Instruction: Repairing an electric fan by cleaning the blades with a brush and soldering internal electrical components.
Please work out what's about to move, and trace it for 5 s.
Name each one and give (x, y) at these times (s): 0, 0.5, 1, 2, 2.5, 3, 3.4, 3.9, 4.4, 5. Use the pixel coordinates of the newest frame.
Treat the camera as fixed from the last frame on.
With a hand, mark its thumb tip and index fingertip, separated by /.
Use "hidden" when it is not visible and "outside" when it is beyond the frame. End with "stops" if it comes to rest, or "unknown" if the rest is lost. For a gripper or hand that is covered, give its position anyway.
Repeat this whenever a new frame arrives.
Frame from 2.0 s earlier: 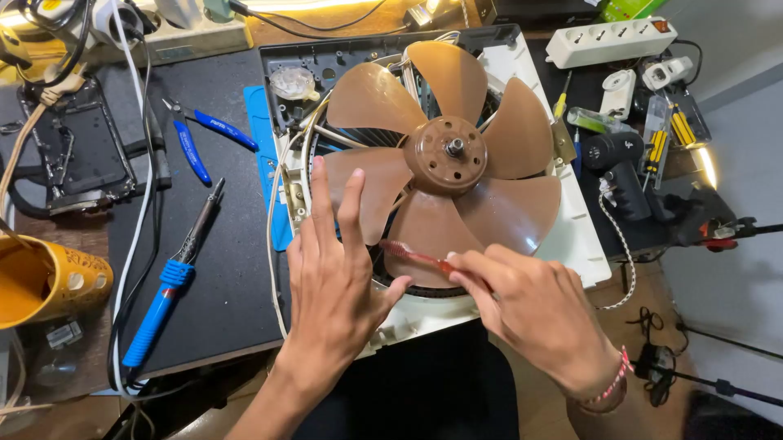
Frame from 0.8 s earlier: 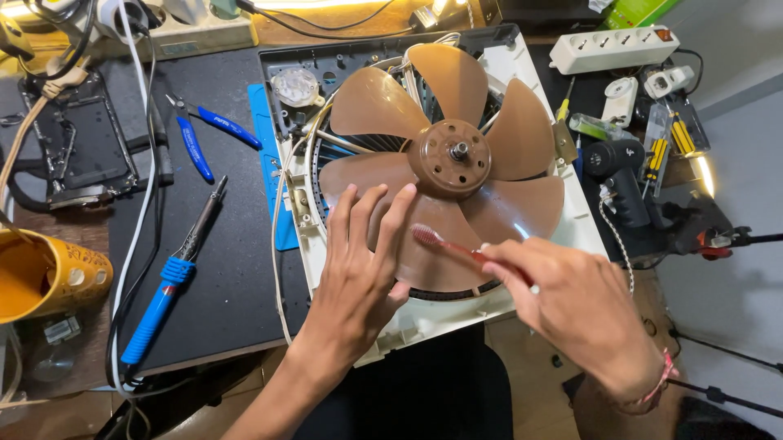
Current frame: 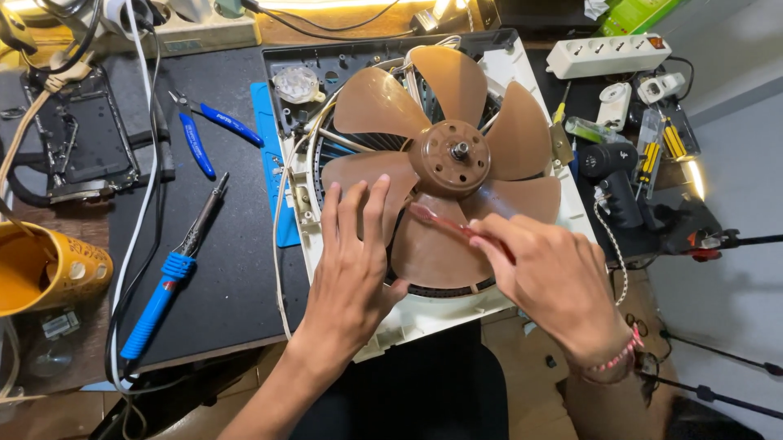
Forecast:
red toothbrush: (462, 231) (478, 282) (496, 223) (515, 210) (520, 206) (514, 207) (514, 209) (504, 210) (504, 217) (555, 203)
white electric fan with brown blades: (443, 188) (445, 189) (445, 191) (438, 190) (441, 185) (436, 187) (434, 191) (426, 189) (431, 196) (450, 201)
left hand: (399, 284)/(386, 181) (402, 286)/(388, 183) (405, 286)/(386, 185) (394, 240)/(373, 194) (384, 234)/(377, 186) (361, 209)/(358, 171) (365, 205)/(329, 162) (360, 209)/(342, 180) (343, 198)/(342, 179) (355, 182)/(345, 168)
right hand: (477, 244)/(479, 234) (500, 301)/(488, 282) (514, 240)/(508, 231) (530, 230)/(529, 211) (533, 223)/(531, 207) (532, 225)/(527, 210) (528, 226)/(524, 216) (521, 228)/(513, 217) (522, 224)/(512, 216) (562, 223)/(567, 202)

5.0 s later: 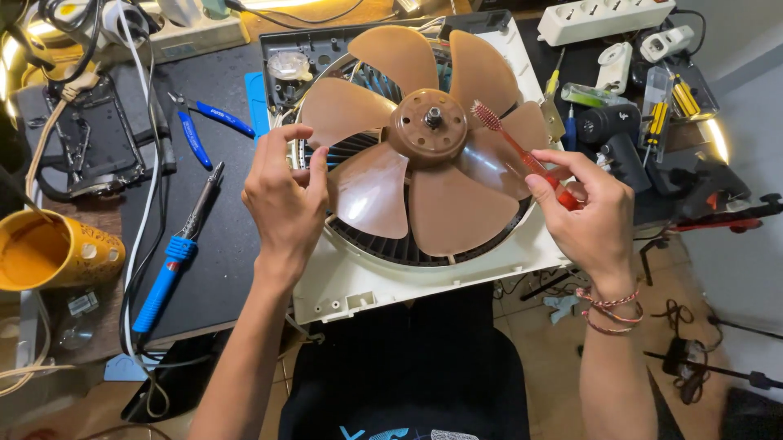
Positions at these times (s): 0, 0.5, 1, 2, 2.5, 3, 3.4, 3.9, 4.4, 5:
red toothbrush: (524, 155) (513, 179) (495, 192) (497, 199) (494, 204) (489, 230) (509, 238) (508, 214) (538, 186) (589, 164)
white electric fan with brown blades: (416, 161) (428, 162) (433, 158) (431, 165) (427, 163) (425, 164) (428, 159) (431, 164) (434, 164) (467, 174)
left hand: (321, 149)/(308, 135) (328, 139)/(318, 129) (337, 146)/(320, 122) (353, 177)/(332, 139) (393, 257)/(361, 155) (386, 225)/(348, 149) (383, 216)/(350, 148) (390, 236)/(359, 156) (387, 238)/(373, 166) (484, 234)/(527, 184)
right hand: (533, 175)/(535, 153) (501, 206)/(509, 189) (477, 241)/(496, 195) (476, 242)/(511, 209) (477, 245)/(501, 204) (494, 232)/(498, 218) (504, 225)/(502, 217) (474, 248)/(506, 204) (516, 234)/(539, 179) (606, 187)/(604, 184)

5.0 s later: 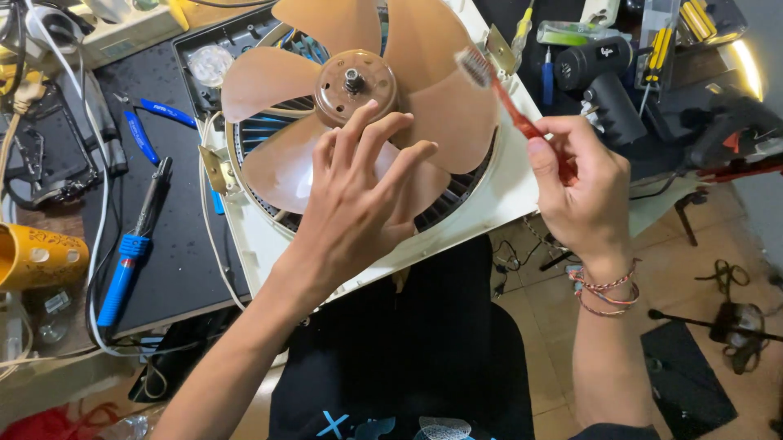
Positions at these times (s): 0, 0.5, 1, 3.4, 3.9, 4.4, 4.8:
red toothbrush: (514, 114) (609, 88) (632, 127) (693, 83) (703, 87) (702, 90) (696, 90)
white electric fan with brown blades: (361, 141) (390, 145) (378, 138) (309, 106) (317, 105) stops
left hand: (397, 206)/(426, 145) (410, 193)/(437, 170) (389, 176)/(413, 148) unknown
right hand: (534, 139)/(536, 136) (564, 132)/(596, 149) (533, 240)/(605, 182) (472, 163)/(587, 180) (467, 188)/(588, 187) (474, 191)/(578, 188) (471, 197)/(574, 187)

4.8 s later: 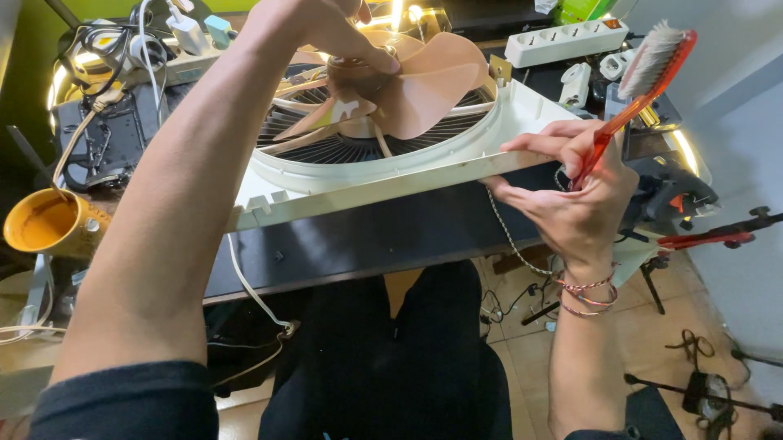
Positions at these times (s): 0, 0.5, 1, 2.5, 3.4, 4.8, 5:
red toothbrush: (626, 112) (633, 109) (631, 107) (614, 111) (613, 112) (631, 92) (619, 99)
white electric fan with brown blades: (373, 117) (373, 119) (370, 120) (368, 122) (370, 124) (354, 114) (349, 106)
left hand: (398, 67)/(365, 26) (404, 70)/(361, 29) (398, 68)/(369, 23) (374, 97)/(367, 28) (371, 99)/(371, 35) (346, 93)/(341, 46) (316, 134)/(332, 84)
right hand: (483, 184)/(556, 172) (483, 182)/(553, 173) (482, 182)/(545, 174) (481, 186)/(535, 167) (484, 189)/(544, 174) (474, 167)/(552, 151) (472, 160)/(550, 136)

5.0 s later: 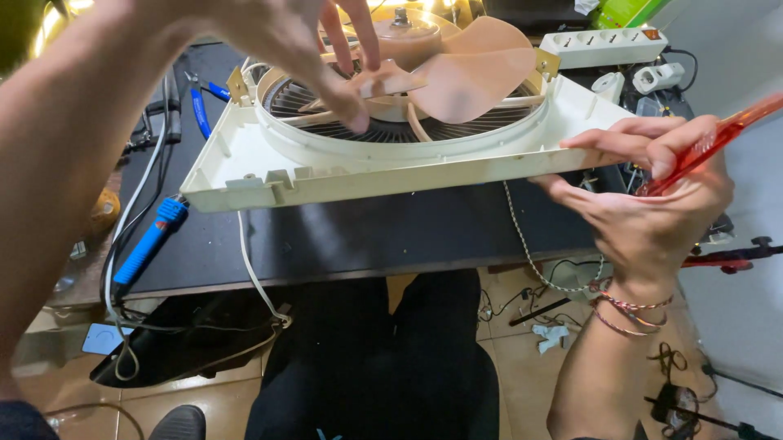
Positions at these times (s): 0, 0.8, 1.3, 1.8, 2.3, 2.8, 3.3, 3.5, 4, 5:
red toothbrush: (722, 134) (668, 157) (666, 166) (650, 163) (661, 167) (659, 173) (657, 173) (658, 174) (657, 179) (664, 157)
white electric fan with brown blades: (401, 103) (383, 80) (378, 77) (372, 73) (381, 82) stops
left hand: (363, 131)/(379, 73) (305, 25)/(308, 18) (266, 6)/outside (289, 66)/(325, 10) (375, 106)/(365, 49) (326, 45)/(324, 51) (284, 57)/(313, 57) (282, 59)/(305, 55) (283, 53)/(287, 52) (334, 68)/(323, 79)
right hand: (529, 177)/(628, 163) (527, 148)/(601, 138) (536, 170)/(580, 137) (518, 143)/(575, 159) (519, 176)/(559, 137) (517, 166)/(562, 142) (517, 168)/(562, 154) (519, 170)/(561, 145) (515, 177)/(569, 167) (510, 179)/(638, 149)

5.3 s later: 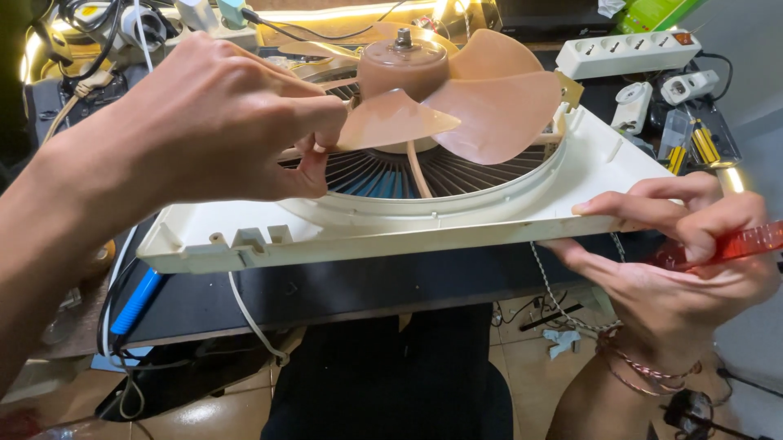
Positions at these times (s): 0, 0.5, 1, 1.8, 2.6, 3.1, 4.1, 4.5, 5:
red toothbrush: (734, 244) (731, 246) (741, 246) (726, 240) (725, 241) (729, 237) (742, 237) (757, 230) (535, 243)
white electric fan with brown blades: (404, 147) (398, 150) (405, 151) (405, 153) (406, 157) (405, 158) (398, 155) (404, 157) (411, 165)
left hand: (305, 137)/(294, 154) (393, 145)/(395, 117) (496, 134)/(493, 129) (296, 149)/(305, 160) (244, 106)/(271, 81) (368, 154)/(361, 170) (423, 211)/(441, 146) (460, 137)/(458, 153) (443, 142)/(437, 158)
right hand: (548, 238)/(664, 260) (536, 254)/(662, 263) (530, 239)/(660, 258) (539, 254)/(655, 244) (533, 262)/(650, 259) (534, 278)/(636, 263) (531, 271)/(642, 264) (538, 262)/(652, 271) (460, 294)/(526, 264)

